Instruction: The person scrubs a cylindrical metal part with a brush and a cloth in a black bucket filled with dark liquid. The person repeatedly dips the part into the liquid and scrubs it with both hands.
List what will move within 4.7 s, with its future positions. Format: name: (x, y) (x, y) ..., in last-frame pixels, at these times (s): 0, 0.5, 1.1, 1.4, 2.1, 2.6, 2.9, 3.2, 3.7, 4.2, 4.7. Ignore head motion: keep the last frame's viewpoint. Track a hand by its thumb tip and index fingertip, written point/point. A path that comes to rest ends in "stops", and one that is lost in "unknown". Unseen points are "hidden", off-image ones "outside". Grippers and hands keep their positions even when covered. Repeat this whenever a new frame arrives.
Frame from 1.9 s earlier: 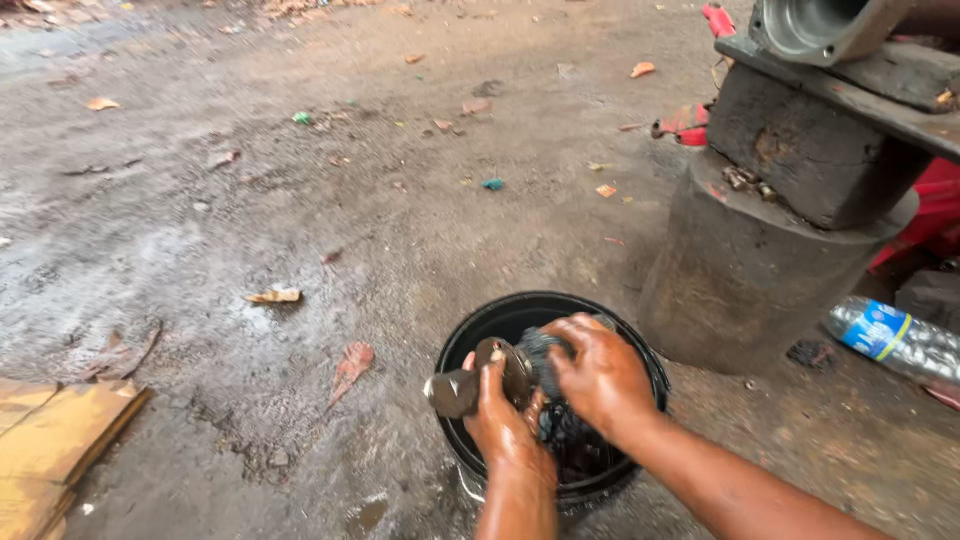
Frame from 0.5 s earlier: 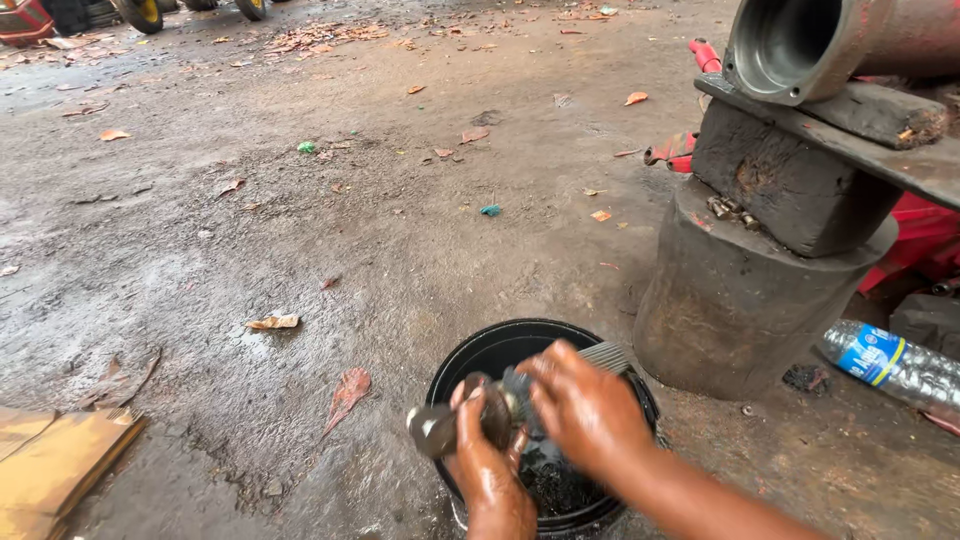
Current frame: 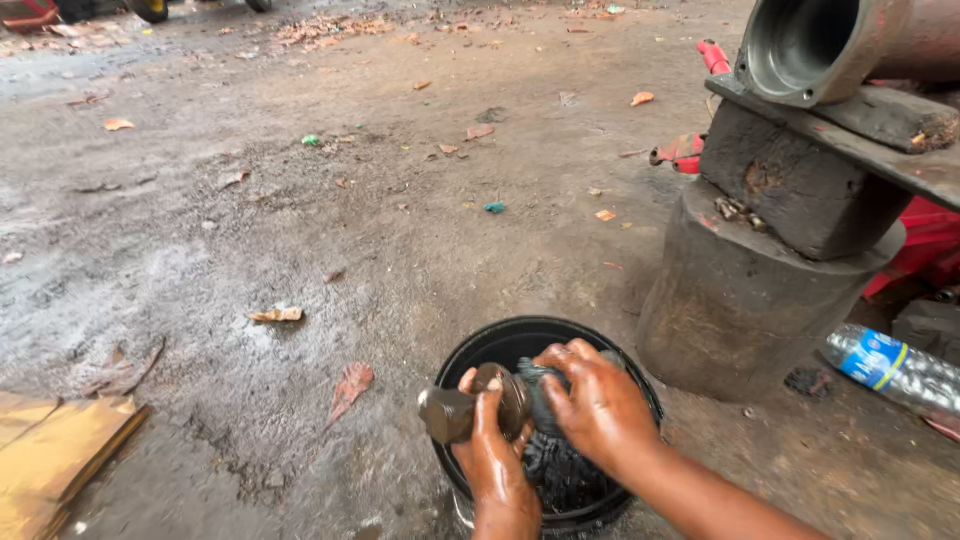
cylindrical metal filter with block head: (518, 397) (522, 397) (514, 405) (515, 409) (518, 422) (508, 423) (509, 421) (512, 416) (559, 418) (557, 434) (553, 425)
blue-grey scrubbing cloth: (543, 390) (554, 397) (606, 344) (510, 388) (600, 349) (580, 323) (581, 318) (580, 318) (549, 341) (534, 342) (515, 335)
left hand: (492, 386)/(477, 370) (484, 394)/(469, 375) (478, 381)/(472, 369) (536, 402)/(516, 390) (511, 394)/(496, 386) (495, 389)/(484, 384) (498, 386)/(490, 387) (501, 382)/(490, 383) (556, 394)/(559, 371) (557, 405)/(497, 334) (540, 392)/(532, 378)
right hand: (547, 380)/(540, 358) (562, 384)/(557, 368) (614, 318)/(606, 317) (517, 371)/(515, 351) (578, 322)/(574, 311) (555, 299)/(570, 341) (554, 298)/(573, 345) (556, 303)/(574, 351) (530, 323)/(528, 290) (527, 303)/(544, 322) (509, 290)/(487, 319)

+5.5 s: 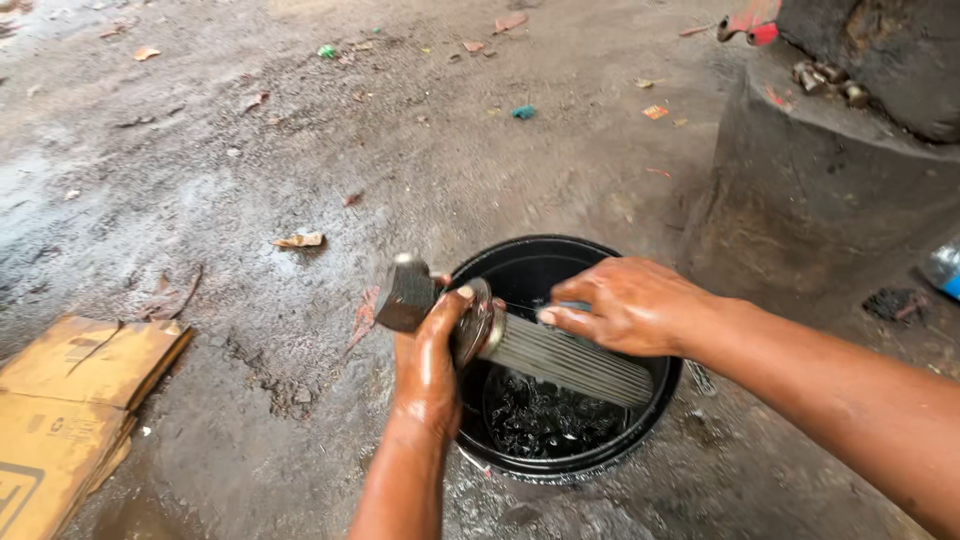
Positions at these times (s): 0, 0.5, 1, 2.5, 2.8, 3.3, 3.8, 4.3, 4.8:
cylindrical metal filter with block head: (518, 343) (525, 345) (485, 319) (535, 309) (514, 301) (495, 328) (503, 320) (499, 332) (506, 330)
blue-grey scrubbing cloth: (567, 310) (640, 270) (504, 302) (571, 310) (569, 299) (582, 263) (599, 324) (497, 328) (509, 319)
left hand: (457, 301)/(445, 287) (453, 285)/(456, 266) (414, 282)/(420, 276) (440, 284)/(492, 282) (414, 275)/(447, 254) (459, 292)/(453, 301) (432, 288)/(445, 297) (440, 298)/(462, 308) (448, 294)/(467, 303)
right hand: (542, 319)/(554, 300) (619, 235)/(615, 262) (496, 339)/(484, 276) (584, 350)/(537, 273) (554, 346)/(517, 267) (538, 276)/(551, 242) (601, 341)/(577, 297) (517, 374)/(485, 305) (529, 354)/(511, 284)

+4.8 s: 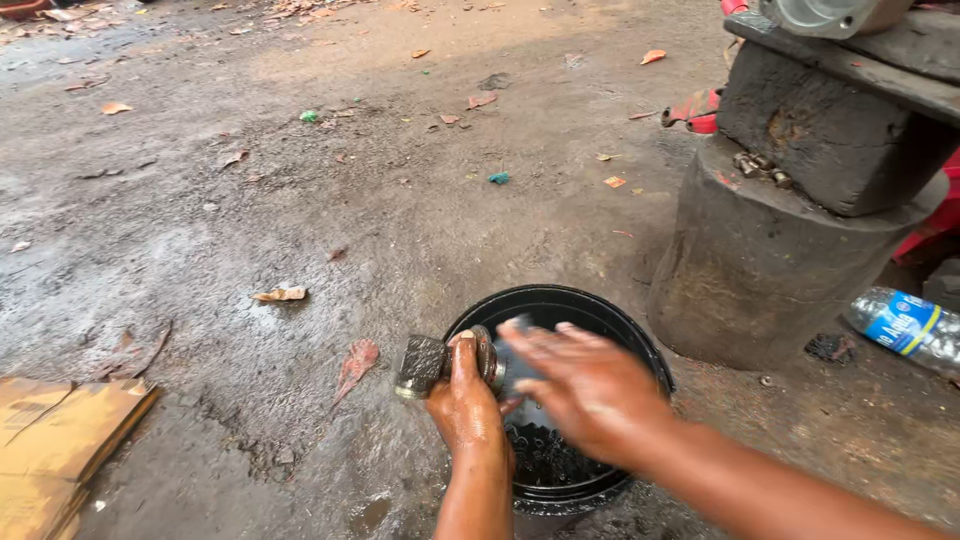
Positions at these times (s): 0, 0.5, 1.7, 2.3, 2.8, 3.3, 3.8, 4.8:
cylindrical metal filter with block head: (510, 369) (494, 357) (531, 397) (488, 378) (499, 401) (497, 387) (516, 396) (532, 402)
blue-grey scrubbing cloth: (518, 357) (632, 367) (600, 306) (504, 348) (505, 361) (507, 374) (528, 327) (588, 423)
left hand: (460, 336)/(473, 346) (412, 335)/(431, 340) (518, 341)/(510, 353) (453, 327)/(478, 323) (484, 330)/(470, 325) (474, 331)/(474, 323) (480, 328)/(489, 327) (487, 329)/(503, 326)
right hand: (536, 388)/(519, 326) (622, 384)/(619, 343) (588, 276)/(591, 276) (499, 368)/(511, 334) (503, 383)/(514, 360) (503, 398)/(512, 361) (517, 331)/(522, 317) (550, 445)/(550, 389)

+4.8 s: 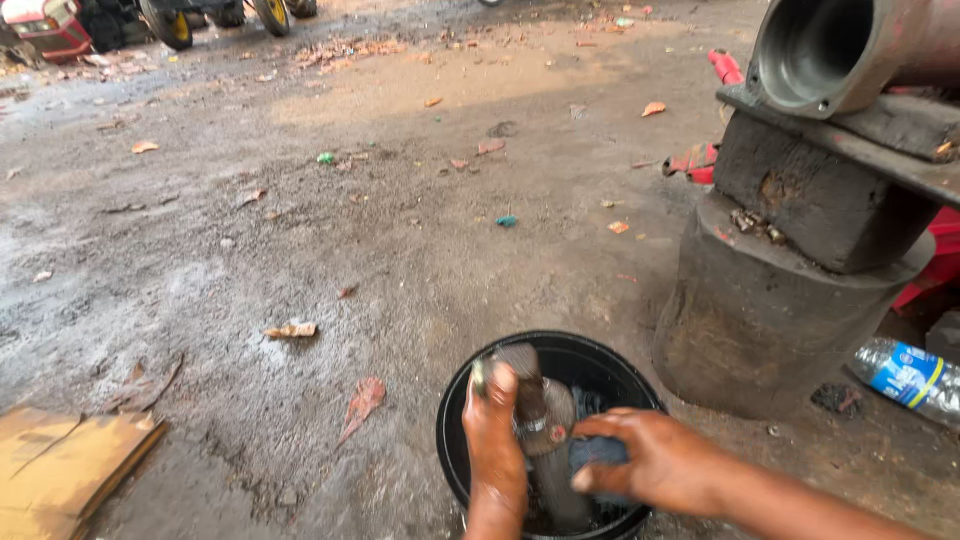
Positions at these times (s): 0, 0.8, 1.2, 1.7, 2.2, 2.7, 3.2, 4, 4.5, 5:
cylindrical metal filter with block head: (545, 435) (516, 427) (522, 433) (550, 448) (553, 447) (552, 432) (561, 415) (546, 401) (527, 405) (511, 406)
blue-grey scrubbing cloth: (598, 457) (547, 365) (558, 398) (604, 446) (547, 352) (556, 309) (583, 279) (519, 424) (529, 419) (558, 397)
left hand: (503, 362)/(516, 358) (441, 369)/(486, 362) (468, 371)/(494, 354) (493, 373)/(526, 368) (511, 390)/(543, 397) (512, 362)/(538, 372) (493, 351)/(549, 371) (463, 371)/(509, 365) (450, 377)/(500, 368) (393, 383)/(450, 353)
right hand: (561, 478)/(561, 422) (561, 366)/(553, 332) (536, 389)/(538, 373) (576, 427)/(582, 419) (523, 318)/(541, 318) (538, 279)/(558, 286) (562, 309)/(574, 283) (550, 442)/(511, 394) (557, 456)/(521, 417) (564, 429)/(569, 391)

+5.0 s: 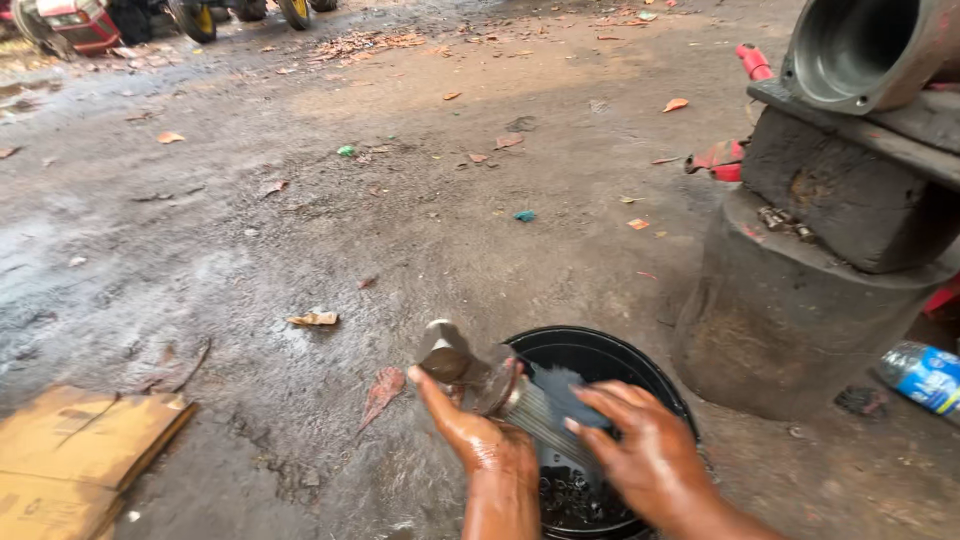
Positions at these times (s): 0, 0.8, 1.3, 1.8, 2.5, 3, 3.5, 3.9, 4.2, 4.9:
cylindrical metal filter with block head: (522, 405) (493, 385) (527, 380) (509, 410) (516, 401) (506, 395) (514, 395) (515, 404) (508, 397) (500, 401)
blue-grey scrubbing cloth: (570, 397) (560, 394) (584, 402) (512, 371) (565, 406) (568, 401) (576, 414) (536, 384) (517, 380) (532, 405)
left hand: (407, 377)/(463, 350) (377, 383)/(418, 357) (484, 342)/(490, 341) (498, 376)/(488, 369) (476, 365)/(471, 364) (461, 367)/(455, 362) (491, 365)/(464, 347) (500, 366)/(476, 351) (488, 370)/(467, 359) (476, 367)/(464, 360)
right hand: (575, 429)/(581, 392) (577, 424)/(563, 384) (571, 432)/(566, 371) (521, 369)/(505, 358) (562, 422)/(549, 383) (557, 403)/(557, 384) (583, 419)/(573, 386) (537, 376)/(541, 352) (519, 373)/(516, 353) (540, 405)/(534, 383)

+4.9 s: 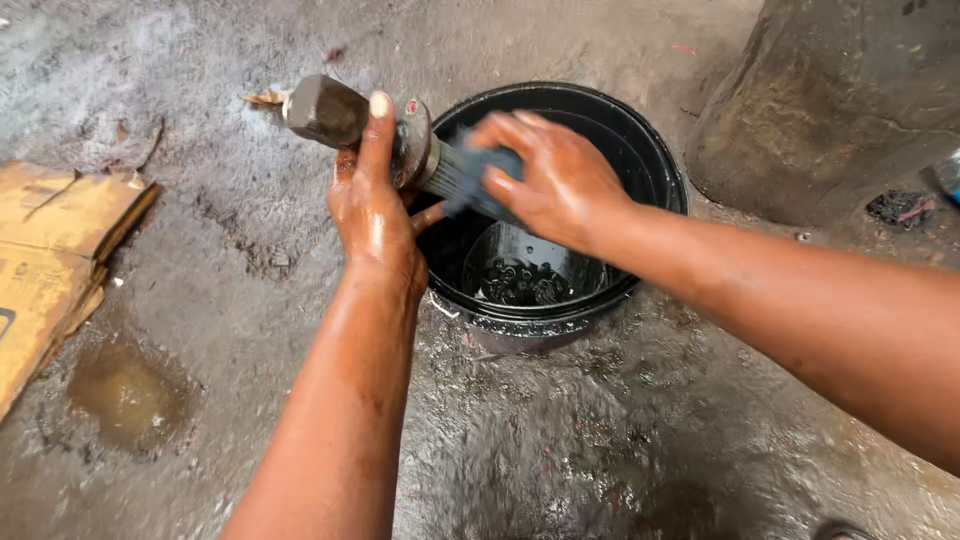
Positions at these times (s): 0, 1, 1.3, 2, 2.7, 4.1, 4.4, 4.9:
cylindrical metal filter with block head: (432, 162) (433, 162) (429, 169) (444, 179) (461, 204) (458, 200) (469, 188) (466, 189)
blue-grey scrubbing cloth: (480, 175) (545, 163) (566, 115) (487, 146) (496, 206) (527, 232) (530, 210) (534, 175)
left hand: (384, 101)/(389, 110) (372, 96)/(363, 107) (327, 123)/(375, 156) (388, 130)/(404, 154) (440, 163)/(435, 151) (442, 145)/(435, 126) (445, 127)/(442, 127) (423, 142)/(427, 153)
right hand: (489, 175)/(485, 148) (540, 178)/(543, 188) (568, 122)/(580, 104) (515, 147)/(501, 119) (512, 221)/(505, 204) (517, 262)/(513, 198) (504, 259)/(522, 183) (540, 224)/(530, 148)

